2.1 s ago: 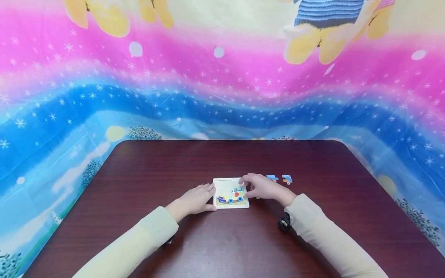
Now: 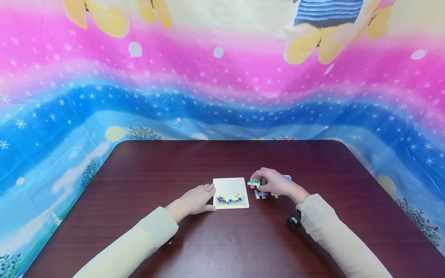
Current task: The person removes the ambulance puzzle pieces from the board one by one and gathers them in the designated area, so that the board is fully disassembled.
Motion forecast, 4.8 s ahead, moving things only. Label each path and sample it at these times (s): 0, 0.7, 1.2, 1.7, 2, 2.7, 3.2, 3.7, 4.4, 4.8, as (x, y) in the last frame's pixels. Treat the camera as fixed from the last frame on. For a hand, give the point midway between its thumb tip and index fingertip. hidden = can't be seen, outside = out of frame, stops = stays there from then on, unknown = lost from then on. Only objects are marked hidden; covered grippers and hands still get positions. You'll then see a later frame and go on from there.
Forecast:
teal, white and red puzzle piece: (254, 184) (285, 184) (290, 191) stops
right hand: (258, 185) (288, 185) (294, 192) (294, 192) (291, 188) (267, 185) (250, 190) (235, 195) (224, 201) (224, 202)

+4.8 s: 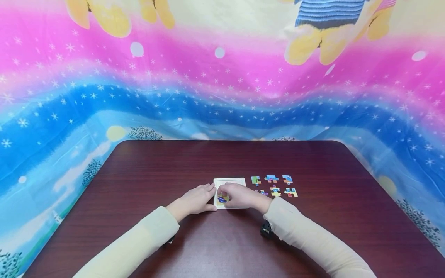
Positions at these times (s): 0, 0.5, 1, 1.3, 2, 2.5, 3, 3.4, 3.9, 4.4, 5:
yellow corner puzzle piece with blue stripe: (222, 200) (223, 199) (223, 198) (223, 197) (230, 195) (247, 192) (260, 201) (264, 209) stops
right hand: (224, 201) (224, 201) (225, 201) (225, 200) (232, 196) (249, 195) (264, 203) (268, 210) (269, 210) (268, 210) (253, 199)

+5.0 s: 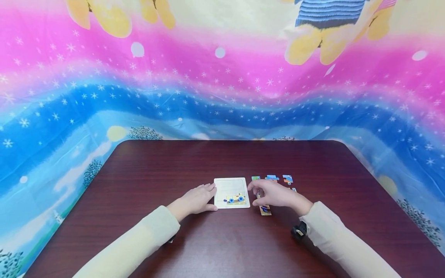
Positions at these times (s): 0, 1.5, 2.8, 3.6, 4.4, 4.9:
yellow edge puzzle piece with blue wheel: (232, 201) (231, 200) (234, 195) (254, 191) (278, 203) (282, 207)
right hand: (253, 199) (233, 203) (236, 196) (256, 194) (281, 204) (284, 208)

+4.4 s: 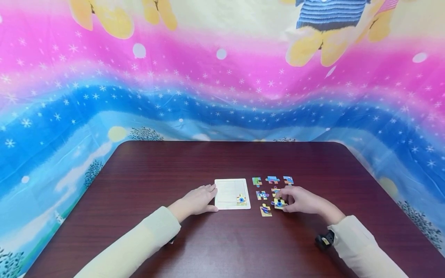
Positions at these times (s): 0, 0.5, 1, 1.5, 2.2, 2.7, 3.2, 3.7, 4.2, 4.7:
right hand: (281, 205) (285, 209) (285, 210) (278, 203) (252, 199) (245, 203) (243, 203) (244, 203) (243, 203) (247, 199)

